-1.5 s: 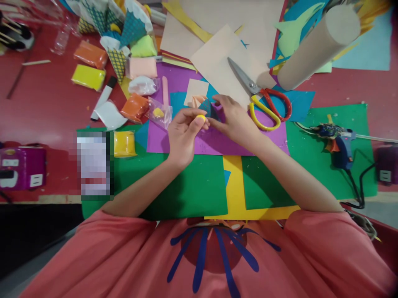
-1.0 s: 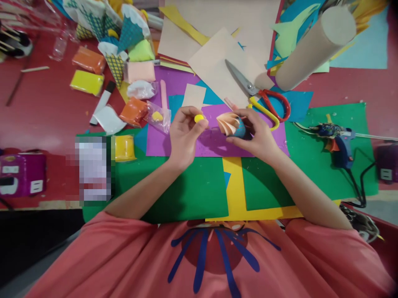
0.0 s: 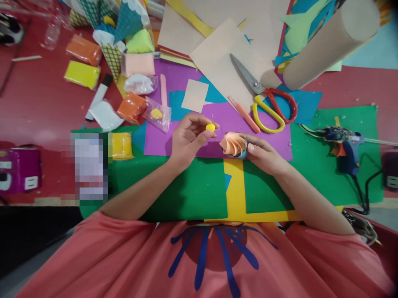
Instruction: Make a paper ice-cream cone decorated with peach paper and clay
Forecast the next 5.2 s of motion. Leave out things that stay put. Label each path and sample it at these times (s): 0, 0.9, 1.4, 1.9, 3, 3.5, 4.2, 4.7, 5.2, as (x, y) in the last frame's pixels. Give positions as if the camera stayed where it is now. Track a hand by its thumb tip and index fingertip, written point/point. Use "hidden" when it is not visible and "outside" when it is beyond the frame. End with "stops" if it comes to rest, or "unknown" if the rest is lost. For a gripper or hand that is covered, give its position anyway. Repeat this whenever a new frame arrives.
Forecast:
small yellow clay ball: (210, 127) (210, 124) (214, 129) (212, 128) (221, 135) (222, 137) stops
teal paper cone with peach swirl: (236, 146) (238, 151) (234, 159) (232, 160) (225, 162) stops
left hand: (211, 130)/(207, 125) (208, 124)/(208, 120) (210, 127)/(215, 124) (208, 126)/(214, 123) (218, 133)/(221, 131) (221, 134)/(224, 131) (216, 132)/(227, 134) (199, 130)/(225, 129) (194, 139)/(225, 126)
right hand: (244, 146)/(227, 138) (232, 157)/(231, 136) (225, 168)/(230, 144) (226, 168)/(229, 143) (222, 172)/(219, 152) stops

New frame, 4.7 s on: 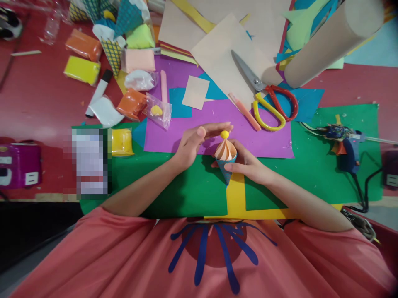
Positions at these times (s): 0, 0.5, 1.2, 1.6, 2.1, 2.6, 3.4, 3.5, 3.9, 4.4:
small yellow clay ball: (225, 134) (225, 136) (223, 138) (224, 140) (224, 140) (224, 143) (225, 141) (225, 141) (229, 134) (232, 132)
left hand: (199, 125)/(226, 126) (195, 135)/(225, 123) (226, 140)/(228, 135) (226, 140)/(230, 136) (224, 137)/(230, 136) (225, 140)/(229, 139) (226, 141)/(226, 137) (226, 141)/(226, 135) (207, 132)/(227, 125) (218, 153)/(234, 125)
right hand: (222, 166)/(220, 149) (222, 166)/(220, 149) (221, 170)/(219, 150) (221, 169)/(219, 150) (221, 169)/(219, 151) (226, 172)/(217, 149) (217, 175)/(223, 149) (217, 174)/(223, 148) (222, 167)/(225, 143) (225, 163)/(227, 143)

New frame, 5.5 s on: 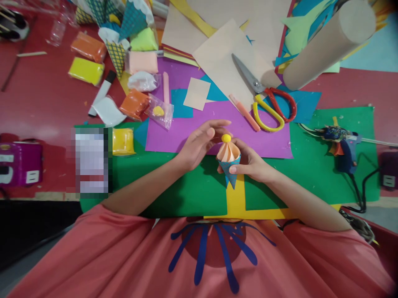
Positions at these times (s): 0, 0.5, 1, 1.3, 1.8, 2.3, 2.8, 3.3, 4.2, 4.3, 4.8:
small yellow clay ball: (226, 138) (226, 140) (224, 137) (223, 135) (223, 138) (223, 134) (221, 137) (220, 138) (229, 134) (227, 130) (221, 133)
left hand: (216, 130)/(228, 128) (225, 139)/(228, 135) (226, 145)/(227, 124) (221, 138)/(225, 127) (220, 136)/(228, 128) (224, 141)/(224, 124) (222, 139)/(224, 132) (223, 141)/(225, 136) (228, 147)/(226, 134) (227, 142)/(227, 129) (216, 131)/(223, 123)
right hand: (226, 171)/(224, 149) (221, 173)/(226, 148) (226, 165)/(224, 142) (228, 163)/(220, 144) (225, 170)/(219, 147) (231, 161)/(218, 148) (225, 168)/(221, 146) (224, 170)/(222, 144) (221, 167)/(222, 144) (224, 161)/(224, 143) (222, 166)/(219, 145)

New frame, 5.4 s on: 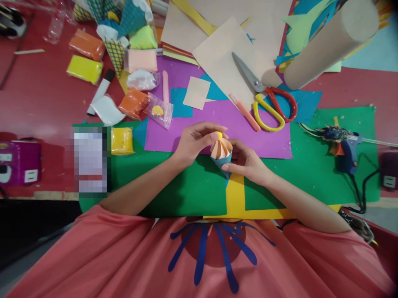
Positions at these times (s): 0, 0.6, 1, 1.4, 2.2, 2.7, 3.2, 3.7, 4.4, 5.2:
small yellow clay ball: (219, 135) (218, 133) (223, 130) (226, 127) (199, 87) (188, 104) (193, 81) stops
teal paper cone with peach swirl: (222, 155) (223, 154) (225, 152) (227, 153) (209, 108) (206, 108) (212, 93) stops
clear bag of white clay: (142, 80) (142, 80) (142, 80) (142, 80) (146, 79) (140, 54) (215, 133) (216, 138) (219, 143) (215, 147)
left hand: (219, 133)/(223, 129) (213, 133)/(228, 123) (202, 149)/(225, 117) (198, 149)/(225, 121) (150, 92)/(141, 69) (153, 82)/(130, 43) (215, 140)/(216, 125) (222, 147)/(217, 130) (228, 155)/(220, 128) (225, 147)/(215, 155)
right hand: (219, 169)/(219, 146) (221, 167)/(219, 146) (223, 163)/(217, 142) (228, 163)/(218, 143) (203, 115)/(206, 103) (210, 114)/(205, 103) (232, 122)/(232, 120) (224, 140)/(234, 132) (227, 139)/(231, 142) (227, 148)/(227, 154)

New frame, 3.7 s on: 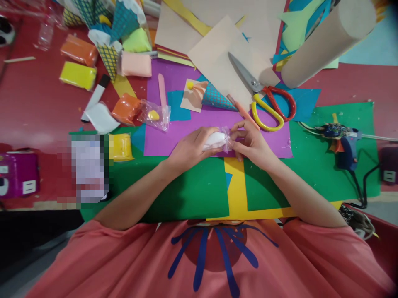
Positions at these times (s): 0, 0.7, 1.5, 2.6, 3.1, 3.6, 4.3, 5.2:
clear bag of white clay: (216, 141) (218, 145) (215, 150) (214, 153) (213, 155) (214, 162) (211, 149) (212, 159)
small piece of white clay: hidden hidden hidden hidden hidden hidden (234, 142) (231, 157)
left hand: (222, 149)/(216, 131) (228, 157)/(218, 130) (225, 149)/(215, 157) (226, 140)/(219, 149) (224, 137)/(224, 146) (227, 142)/(228, 147) (216, 125)/(223, 133) (224, 139)/(229, 139)
right hand: (224, 143)/(233, 134) (226, 141)/(230, 144) (227, 150)/(227, 155) (224, 155)/(226, 148) (220, 160)/(217, 147) (218, 163)/(219, 158) (232, 145)/(228, 143) (216, 160)/(213, 155)

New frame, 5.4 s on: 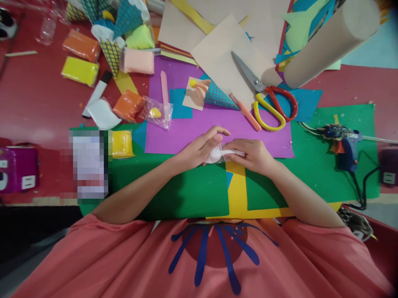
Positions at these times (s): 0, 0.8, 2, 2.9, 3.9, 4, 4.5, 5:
clear bag of white clay: (215, 154) (216, 148) (215, 145) (219, 145) (217, 137) (217, 137) (220, 141) (165, 89)
small piece of white clay: (235, 152) (247, 147) (248, 134) (245, 142) (271, 126) (255, 134) (241, 152) (262, 141)
left hand: (224, 133)/(229, 136) (220, 127)/(226, 133) (215, 125)/(223, 128) (228, 152)/(223, 127) (225, 145)/(223, 123) (227, 144)/(224, 127) (225, 146)/(226, 131) (180, 98)/(163, 66)
right hand: (224, 154)/(218, 153) (227, 148)/(224, 146) (245, 131)/(238, 129) (224, 144)/(223, 142) (266, 112)/(260, 108) (251, 124)/(244, 124) (229, 150)/(217, 146) (259, 108)/(257, 134)

